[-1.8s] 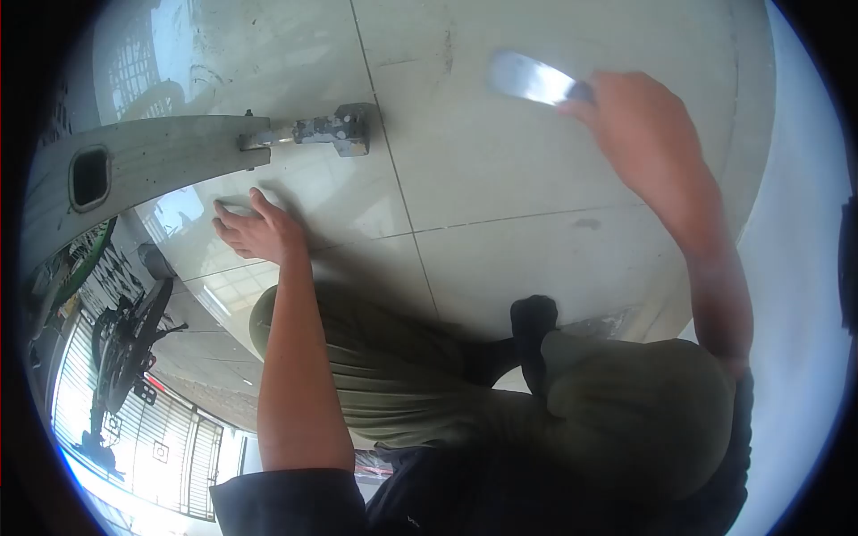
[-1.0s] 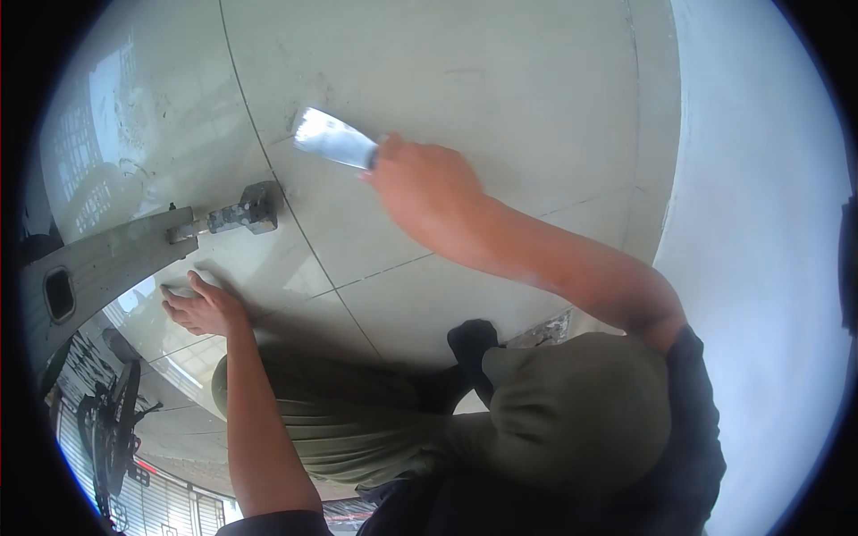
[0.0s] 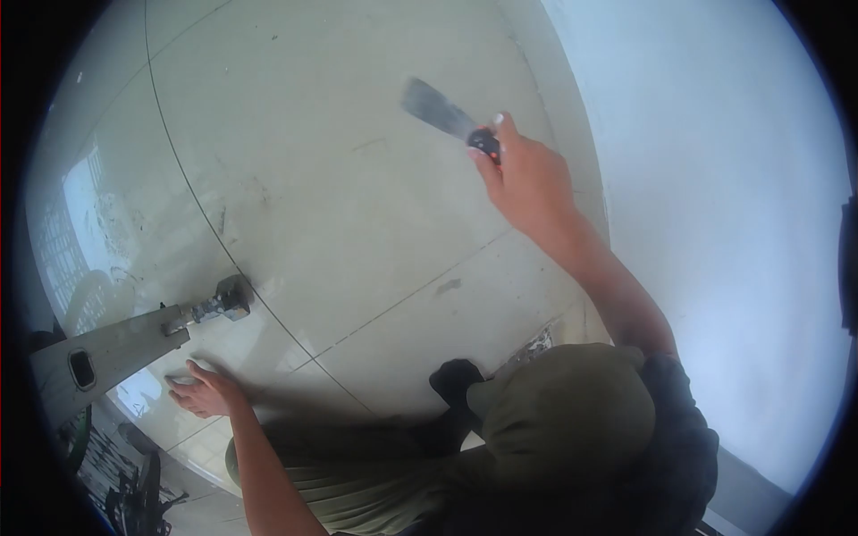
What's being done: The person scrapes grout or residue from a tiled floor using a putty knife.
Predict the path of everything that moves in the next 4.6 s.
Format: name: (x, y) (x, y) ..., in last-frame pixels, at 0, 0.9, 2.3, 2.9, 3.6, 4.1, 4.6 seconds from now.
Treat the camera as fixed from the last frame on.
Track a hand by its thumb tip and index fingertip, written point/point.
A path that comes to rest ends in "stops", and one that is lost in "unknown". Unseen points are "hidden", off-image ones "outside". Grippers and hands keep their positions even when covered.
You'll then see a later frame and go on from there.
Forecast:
metal putty knife with black and orange handle: (465, 129) (550, 138) (540, 112) (529, 78) (553, 209) (556, 169) (567, 188)
right hand: (478, 152)/(495, 134) (549, 152)/(554, 163) (536, 122)/(544, 136) (524, 90)/(531, 105) (550, 218)/(561, 228) (554, 181)/(562, 192) (562, 201)/(575, 209)

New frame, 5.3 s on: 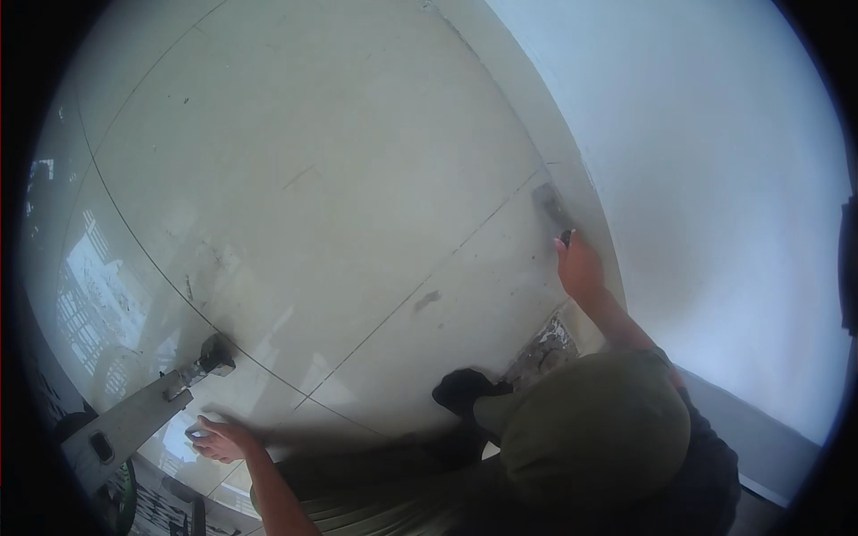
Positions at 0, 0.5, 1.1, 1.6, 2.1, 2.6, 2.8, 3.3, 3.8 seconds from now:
metal putty knife with black and orange handle: (563, 226) (559, 209) (532, 168) (558, 222) (542, 167) (531, 150) (535, 167) (528, 150) (542, 183)
right hand: (556, 240)/(571, 240) (553, 226)/(570, 229) (525, 184)/(542, 188) (557, 241)/(560, 226) (543, 184)/(549, 177) (535, 170)/(546, 167) (535, 179)/(546, 174) (530, 167)/(544, 166) (540, 193)/(554, 209)

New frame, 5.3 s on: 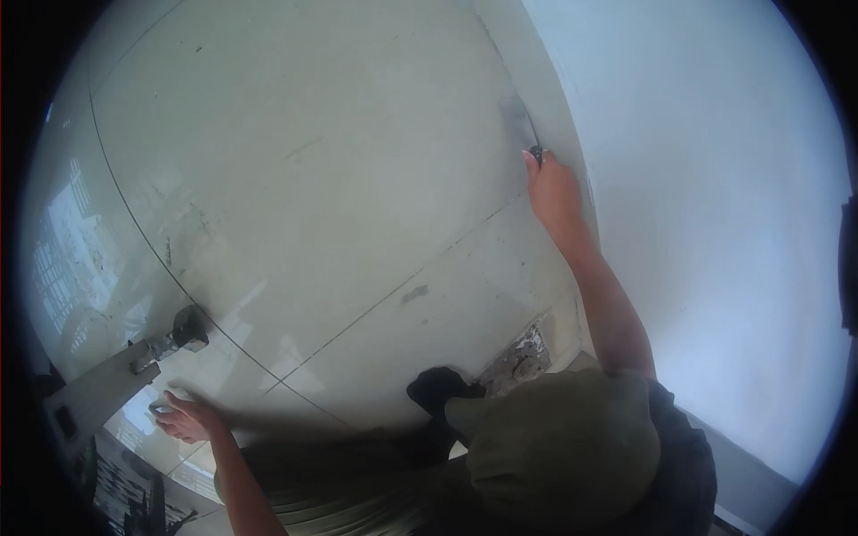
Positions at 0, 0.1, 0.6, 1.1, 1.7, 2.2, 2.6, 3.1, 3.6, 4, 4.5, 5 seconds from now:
metal putty knife with black and orange handle: (531, 143) (534, 170) (533, 153) (529, 152) (529, 150) (532, 152) (532, 153) (526, 146) (532, 152) (532, 153) (523, 115) (530, 159)
right hand: (529, 157)/(541, 167) (530, 179)/(542, 190) (531, 166)/(543, 178) (527, 167)/(541, 179) (526, 163)/(538, 177) (522, 164)/(534, 177) (524, 174)/(535, 188) (522, 161)/(536, 175) (523, 166)/(535, 182) (524, 171)/(536, 186) (518, 133)/(533, 152) (523, 153)/(538, 169)

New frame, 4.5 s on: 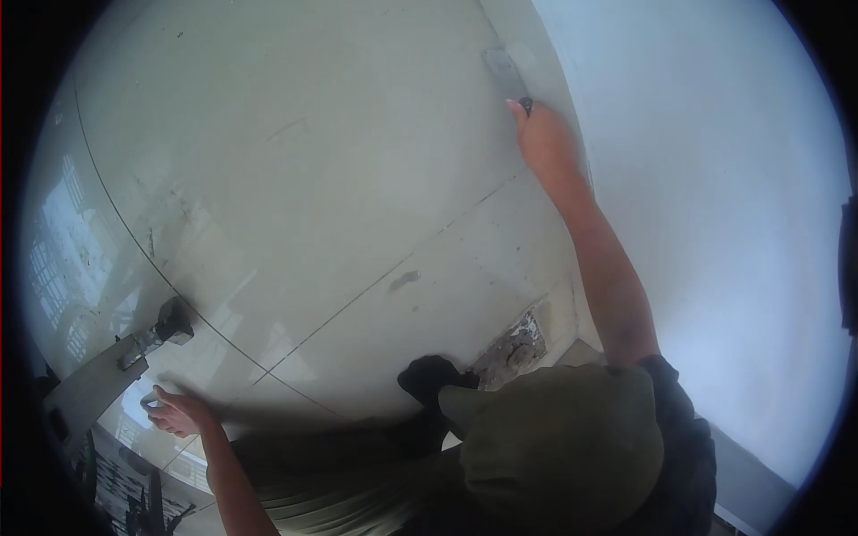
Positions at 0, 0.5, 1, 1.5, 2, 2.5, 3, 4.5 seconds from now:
metal putty knife with black and orange handle: (519, 94) (526, 139) (520, 121) (533, 136) (517, 117) (517, 96) (516, 91) (485, 17)
right hand: (513, 112)/(529, 133) (518, 133)/(535, 150) (510, 133)/(527, 150) (522, 151)/(539, 167) (513, 130)/(530, 146) (511, 111)/(530, 131) (506, 111)/(517, 128) (476, 28)/(486, 57)

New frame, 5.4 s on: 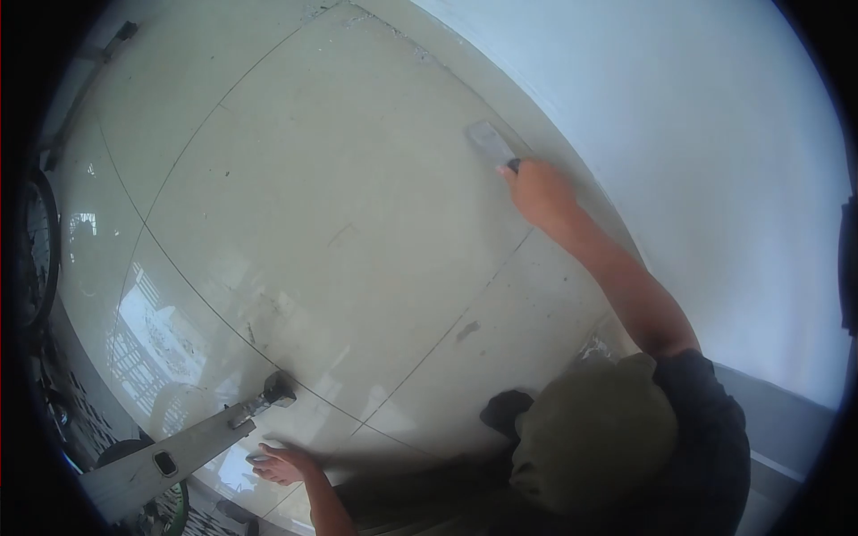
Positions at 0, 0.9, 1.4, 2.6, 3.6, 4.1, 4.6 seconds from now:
metal putty knife with black and orange handle: (505, 157) (549, 270) (462, 98) (566, 241) (576, 243) (568, 256) (581, 238)
right hand: (503, 170)/(525, 186) (554, 294)/(566, 281) (474, 113)/(486, 116) (575, 256)/(584, 252) (582, 253)/(598, 252) (571, 265)/(590, 259) (583, 248)/(600, 247)

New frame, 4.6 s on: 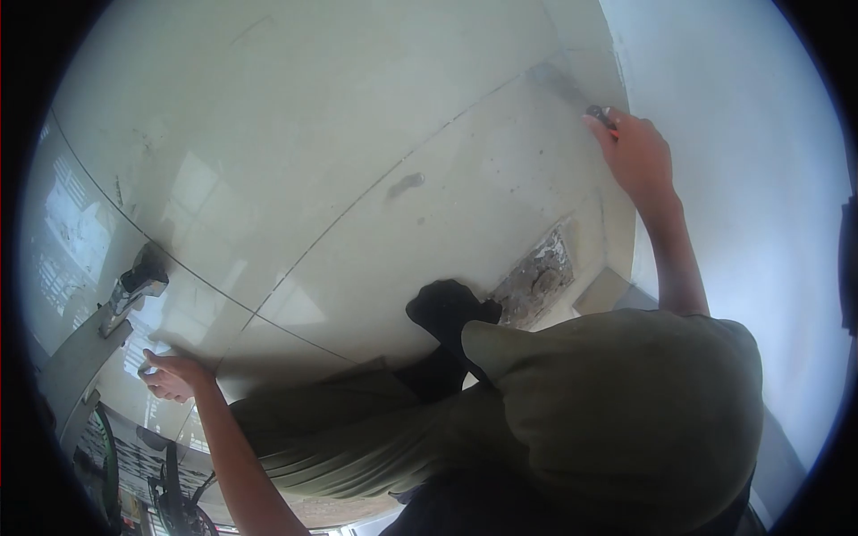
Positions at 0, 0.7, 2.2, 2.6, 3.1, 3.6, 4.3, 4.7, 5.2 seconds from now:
metal putty knife with black and orange handle: (586, 106) (587, 106) (588, 107) (575, 116) (575, 117) (551, 133) (540, 142) (560, 130) (547, 139)
right hand: (588, 117)/(604, 128) (589, 118)/(608, 127) (591, 118)/(609, 130) (579, 129)/(601, 137) (579, 133)/(597, 140) (558, 151)/(573, 154) (546, 165)/(566, 177) (562, 145)/(581, 156) (550, 155)/(564, 162)

